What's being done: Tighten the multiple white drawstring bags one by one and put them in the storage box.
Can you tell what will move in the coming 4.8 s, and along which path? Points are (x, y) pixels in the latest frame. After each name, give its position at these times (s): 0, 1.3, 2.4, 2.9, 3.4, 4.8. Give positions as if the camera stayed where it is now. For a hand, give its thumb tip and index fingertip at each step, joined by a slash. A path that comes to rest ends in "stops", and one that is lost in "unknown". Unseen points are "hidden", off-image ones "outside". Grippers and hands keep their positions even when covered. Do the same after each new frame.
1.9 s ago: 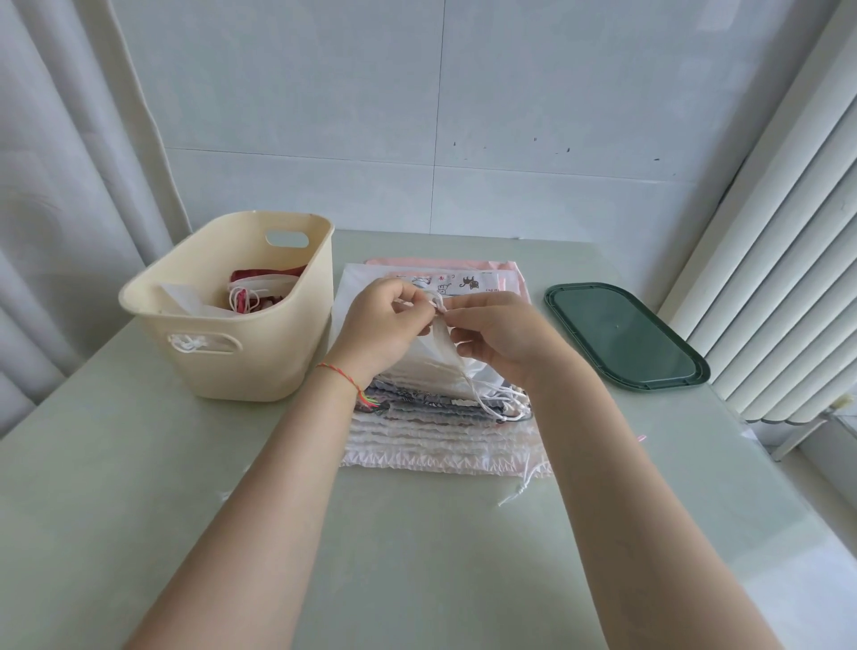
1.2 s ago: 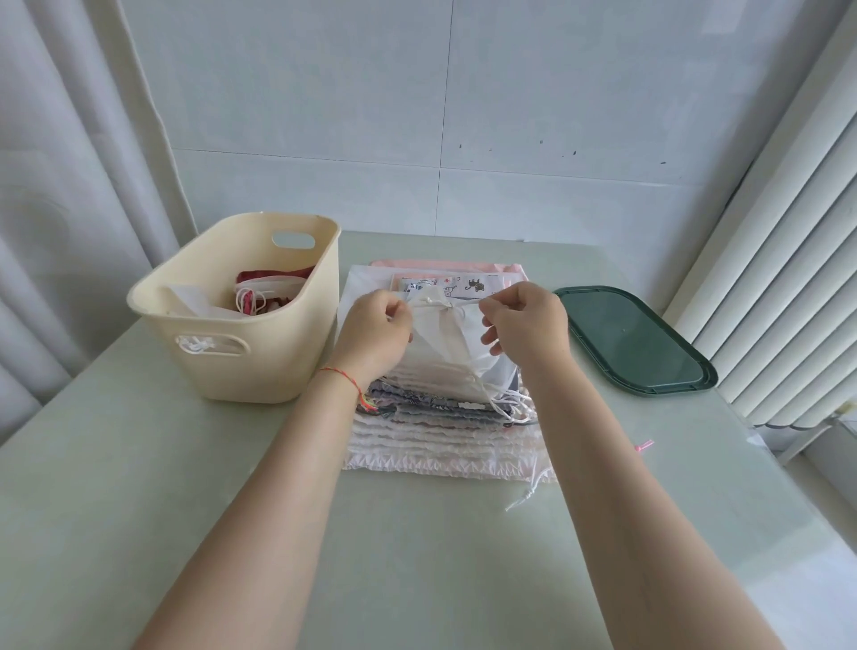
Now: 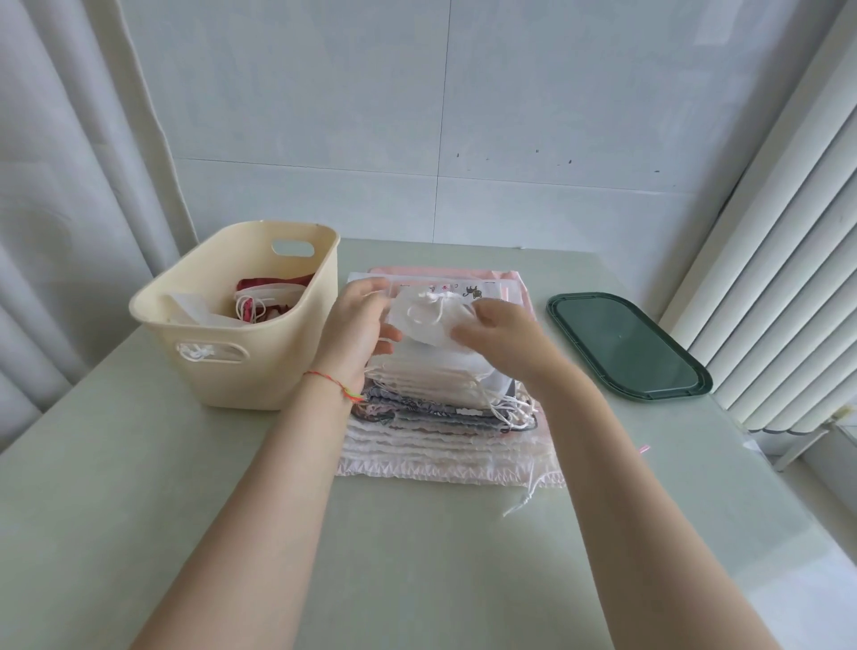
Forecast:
white drawstring bag with pink mark: (431, 319) (411, 356) hidden (207, 297) (237, 287) (237, 287)
white drawstring bag with green label: hidden hidden hidden hidden (424, 345) (443, 316)
cream plastic storage box: (244, 318) (244, 318) (264, 330) (242, 330) (214, 330) (214, 330)
left hand: (386, 299)/(394, 286) (387, 243)/(372, 257) (192, 253)/(216, 232) (215, 246)/(244, 238) (398, 303)/(406, 321) (348, 300)/(363, 312)
right hand: (456, 326)/(472, 336) (415, 306)/(414, 328) (278, 267)/(276, 263) (254, 267)/(249, 284) (445, 341)/(444, 345) (506, 329)/(540, 350)

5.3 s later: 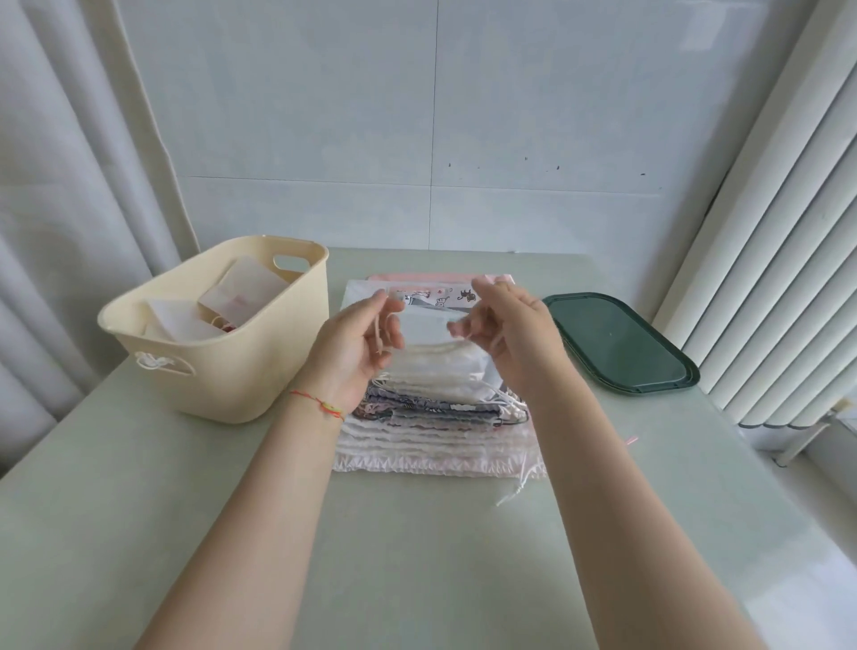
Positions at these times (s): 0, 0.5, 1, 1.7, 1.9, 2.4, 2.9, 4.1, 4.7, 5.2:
white drawstring bag with green label: (428, 335) (429, 337) (431, 350) (414, 333) (428, 310) (424, 343) (452, 367) (439, 365) (424, 370) (420, 372)
left hand: (385, 296)/(397, 312) (379, 306)/(394, 320) (404, 282)/(439, 336) (372, 287)/(386, 301) (395, 287)/(406, 300) (420, 313)/(427, 329) (447, 347)/(447, 371) (418, 319)/(429, 328) (423, 340)/(425, 321) (424, 343)/(423, 329)
right hand: (468, 289)/(479, 309) (464, 316)/(489, 333) (429, 319)/(427, 328) (426, 365)/(435, 340) (433, 358)/(433, 357) (426, 353)/(424, 358) (445, 298)/(427, 311) (439, 334)/(433, 328) (421, 347)/(431, 352) (432, 346)/(428, 327)

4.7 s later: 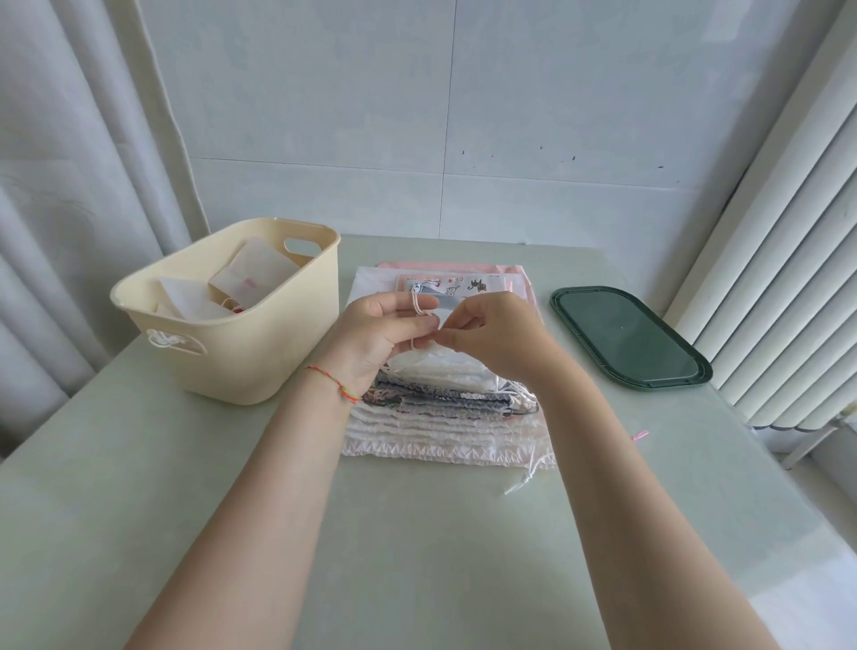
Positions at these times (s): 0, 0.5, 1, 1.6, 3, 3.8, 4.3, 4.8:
white drawstring bag with green label: (435, 357) (431, 359) (443, 359) (441, 352) (440, 343) (441, 324) (441, 320) (433, 343)
left hand: (435, 326)/(437, 307) (436, 329)/(436, 314) (433, 316)/(438, 304) (429, 302)/(435, 305) (405, 280)/(405, 324) (404, 302)/(411, 325) (433, 296)/(424, 327) (439, 298)/(454, 299)
right hand: (432, 332)/(442, 338) (443, 332)/(440, 313) (444, 334)/(434, 336) (445, 333)/(457, 334) (476, 290)/(500, 301) (451, 331)/(452, 317) (446, 326)/(443, 312) (427, 338)/(432, 330)

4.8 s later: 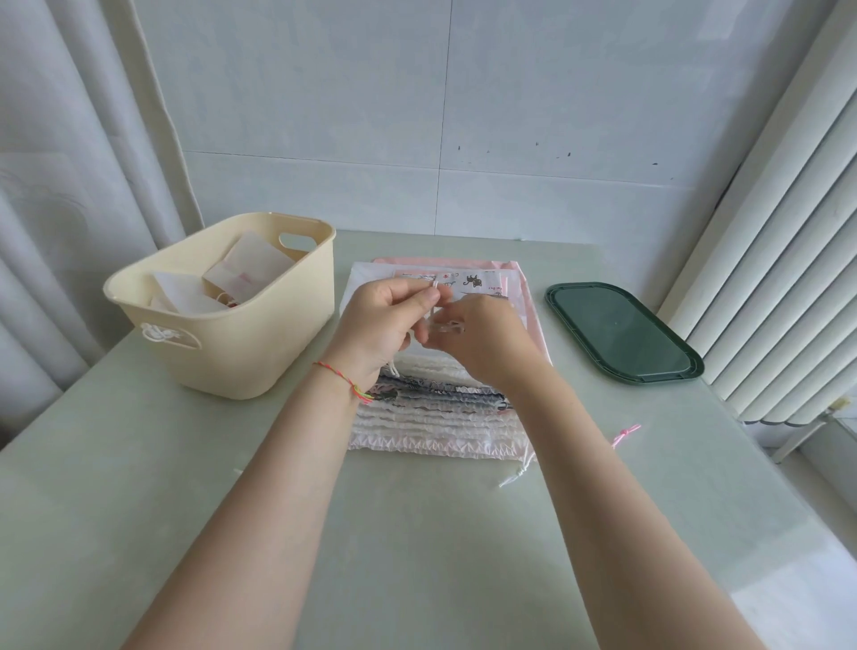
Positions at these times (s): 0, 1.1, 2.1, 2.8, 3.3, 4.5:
white drawstring bag with green label: (428, 338) (450, 342) (439, 343) (438, 355) stops
left hand: (435, 293)/(450, 293) (441, 309)/(449, 334) (418, 305)/(435, 311) (437, 313)/(433, 321) (449, 319)/(434, 330) (433, 317)/(431, 324)
right hand: (423, 333)/(427, 325) (477, 303)/(438, 268) (451, 312)/(448, 317) (437, 329)/(442, 311) (443, 314)/(444, 305) (449, 302)/(438, 307)

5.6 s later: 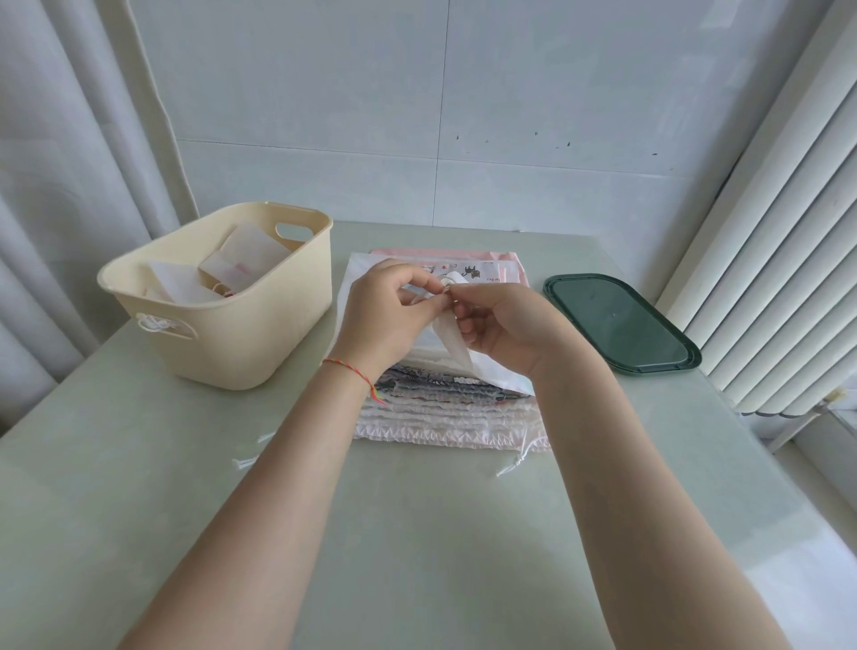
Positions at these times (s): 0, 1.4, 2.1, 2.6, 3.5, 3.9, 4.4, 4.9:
white drawstring bag with green label: (463, 343) (463, 327) (433, 329) (434, 269) (384, 287) (313, 202) (206, 271) (223, 275)
cream plastic storage box: (225, 296) (225, 296) (225, 296) (225, 296) (225, 296) (265, 307) (251, 305) (251, 299)
left hand: (446, 298)/(442, 291) (407, 282)/(405, 306) (420, 313)/(397, 337) (417, 255)/(414, 300) (313, 269)/(273, 245) (211, 228)/(222, 226) (180, 223)/(207, 254) (272, 261)/(277, 274)
right hand: (450, 294)/(443, 301) (485, 289)/(485, 287) (450, 315)/(466, 328) (477, 238)/(462, 258) (393, 249)/(421, 253) (359, 197)/(356, 178) (262, 282)/(257, 277) (341, 216)/(324, 237)

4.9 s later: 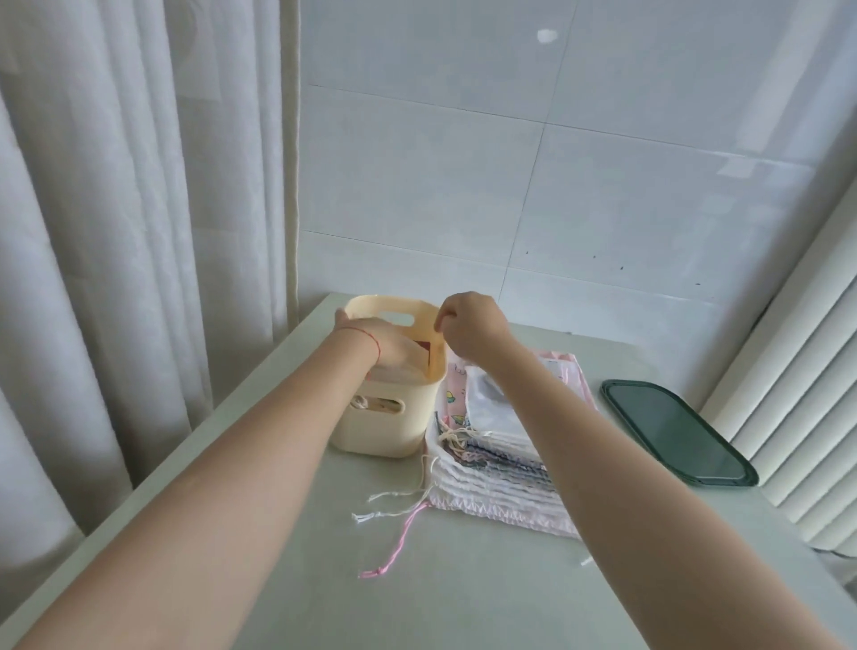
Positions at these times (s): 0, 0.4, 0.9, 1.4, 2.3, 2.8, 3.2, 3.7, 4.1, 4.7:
white drawstring bag: (490, 409) (490, 409) (507, 419) (503, 410) (514, 415) (501, 421) (504, 431) (504, 427) (517, 428) (502, 414)
left hand: (400, 346)/(392, 354) (502, 397)/(497, 413) (510, 409)/(491, 418) (475, 390)/(476, 408) (514, 366)/(512, 386) (499, 395)/(496, 420) (507, 358)/(522, 414) (507, 381)/(515, 394) (525, 377)/(538, 390) (497, 377)/(509, 386)
right hand: (463, 319)/(442, 331) (538, 422)/(530, 425) (546, 400)/(542, 408) (558, 402)/(562, 406) (563, 374)/(569, 390) (541, 397)/(562, 419) (516, 400)/(512, 390) (524, 396)/(527, 407) (543, 381)/(547, 395) (529, 400)/(550, 399)

